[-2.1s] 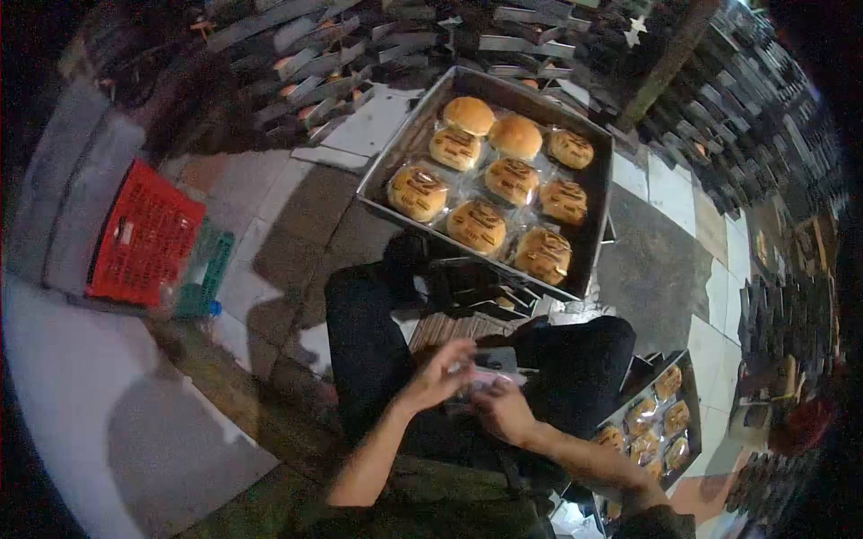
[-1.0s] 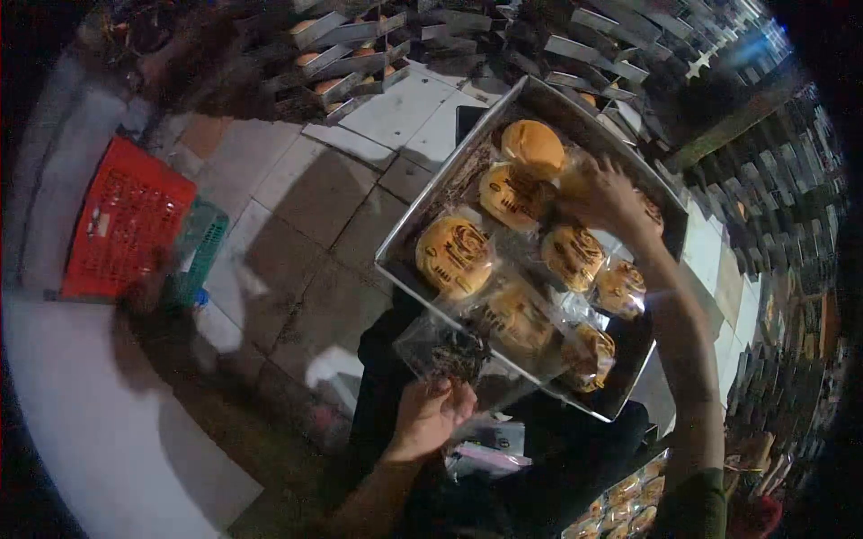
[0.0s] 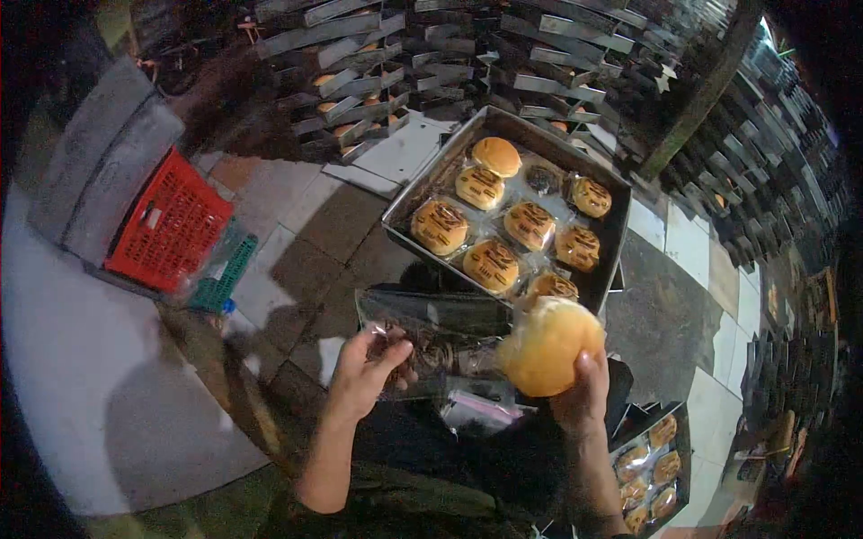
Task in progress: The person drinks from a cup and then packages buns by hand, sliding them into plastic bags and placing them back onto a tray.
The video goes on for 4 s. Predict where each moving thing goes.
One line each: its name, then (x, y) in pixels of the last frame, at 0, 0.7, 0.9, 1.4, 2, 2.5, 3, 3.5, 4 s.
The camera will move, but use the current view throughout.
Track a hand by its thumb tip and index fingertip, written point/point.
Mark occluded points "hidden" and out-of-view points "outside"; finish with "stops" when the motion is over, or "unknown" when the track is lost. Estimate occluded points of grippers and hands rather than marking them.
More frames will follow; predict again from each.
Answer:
round golden bun: (550, 346) (525, 392) (512, 386) (487, 387) (444, 376) (440, 410) (447, 338) (424, 333) (422, 322)
clear printed plastic bag: (431, 345) (416, 362) (414, 367) (405, 369) (415, 340) (426, 373) (452, 349) (432, 345) (426, 331)
left hand: (409, 343)/(406, 334) (400, 348)/(398, 340) (402, 348)/(395, 340) (391, 374)/(388, 357) (368, 343)/(349, 316) (396, 404)/(451, 295) (413, 344)/(420, 296) (357, 303)/(401, 286) (369, 296)/(406, 289)
right hand: (580, 350)/(566, 315) (549, 368)/(553, 349) (539, 371)/(557, 350) (506, 398)/(531, 371) (453, 403)/(467, 365) (456, 527)/(454, 398) (404, 430)/(417, 343) (462, 434)/(457, 425) (501, 485)/(497, 464)

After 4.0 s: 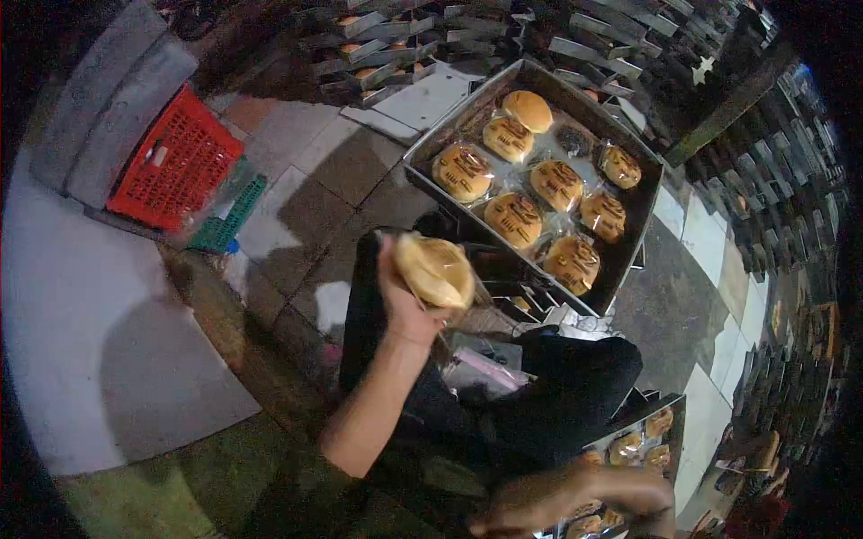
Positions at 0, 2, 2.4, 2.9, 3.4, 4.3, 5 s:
round golden bun: (434, 272) (578, 133) stops
round golden bun: (527, 110) (527, 110) (527, 110) (527, 110) (527, 110) (553, 118) (507, 324)
clear printed plastic bag: (437, 283) (578, 133) stops
clear printed plastic bag: hidden hidden (471, 363) (484, 364) (511, 262) (482, 235) (513, 309)
left hand: (383, 236)/(425, 231) (309, 336)/(326, 340) (439, 324)/(445, 326) (489, 364)/(491, 334) (474, 278)/(471, 279) (443, 237)/(447, 237) (467, 273)/(524, 251)
right hand: (503, 459)/(502, 435) (622, 208)/(644, 199) (474, 408)/(470, 389) (497, 380)/(495, 364) (573, 242)/(570, 243) (571, 91)/(558, 92) (443, 436)/(559, 353)

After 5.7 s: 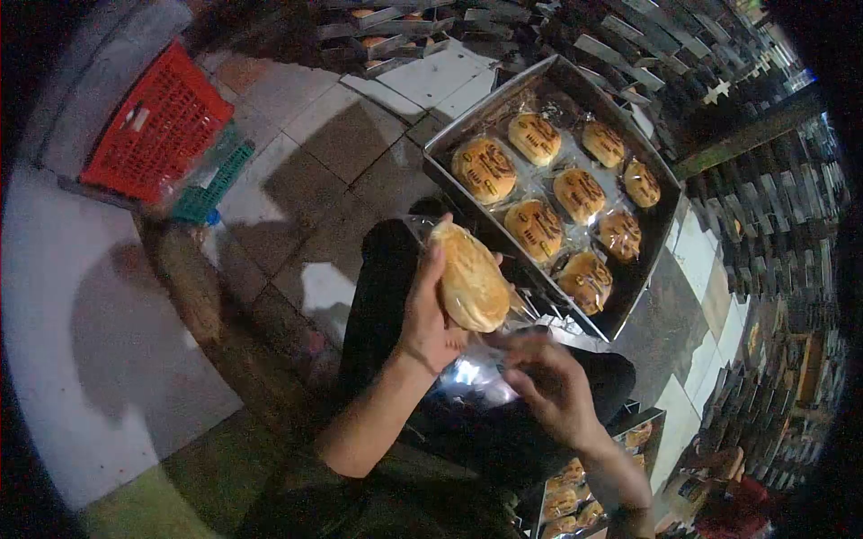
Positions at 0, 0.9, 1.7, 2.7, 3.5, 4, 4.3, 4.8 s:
round golden bun: (603, 143) (603, 143) (603, 143) (600, 148) (660, 497) (633, 502) stops
round golden bun: (469, 278) (424, 386) (431, 282) (560, 95) (688, 462) (660, 475) stops
clear printed plastic bag: (603, 143) (603, 143) (603, 143) (600, 148) (660, 497) (633, 502) stops
clear printed plastic bag: (469, 294) (424, 376) (417, 277) (555, 95) (687, 461) (660, 475) stops
clear printed plastic bag: hidden hidden hidden hidden hidden hidden (474, 387) (497, 403)
metal tray of wrapped buns: (556, 195) (556, 195) (556, 195) (564, 186) (641, 497) (634, 481) stops
left hand: (424, 236)/(453, 216) (397, 359)/(401, 356) (387, 294)/(390, 288) (364, 322)/(376, 311) (518, 362)/(520, 351) (489, 347)/(493, 343) (480, 354)/(477, 347) (483, 399)/(490, 383)
right hand: (513, 376)/(521, 352) (477, 362)/(465, 362) (496, 292)/(496, 302) (610, 303)/(602, 303) outside outside (485, 411)/(488, 395) (544, 391)/(543, 389)

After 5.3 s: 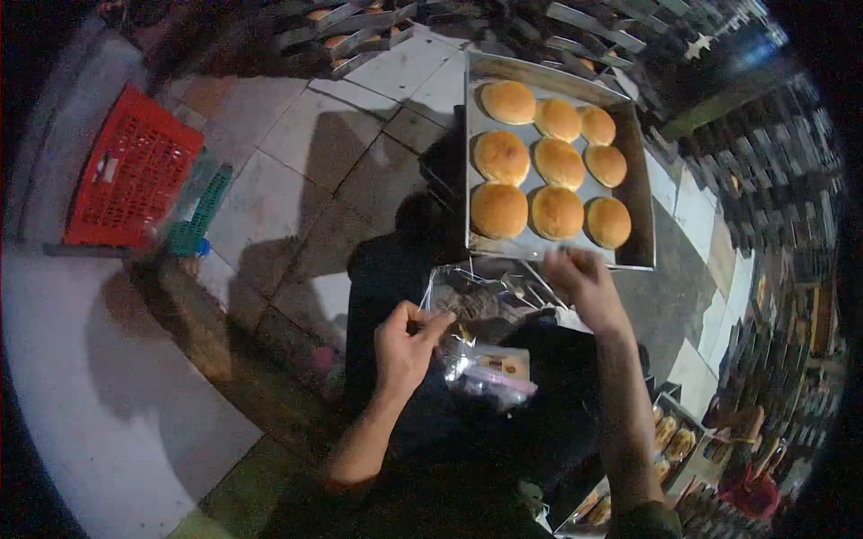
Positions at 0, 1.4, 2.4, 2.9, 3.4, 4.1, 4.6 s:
round golden bun: (499, 212) (556, 360) (440, 304) (428, 393) (448, 435) (431, 376) (509, 238)
clear printed plastic bag: (485, 296) (557, 345) (444, 308) (426, 387) (448, 435) (431, 376) (509, 238)
left hand: (448, 313)/(435, 322) (585, 465)/(522, 316) (391, 295)/(440, 266) (393, 385)/(389, 371) (427, 438)/(420, 433) (342, 443)/(353, 434) (349, 396)/(363, 392)
right hand: (565, 235)/(557, 249) (512, 524)/(556, 398) (528, 519)/(520, 510) (451, 392)/(456, 360) (478, 430)/(483, 427) (451, 410)/(473, 368) (497, 395)/(486, 373)

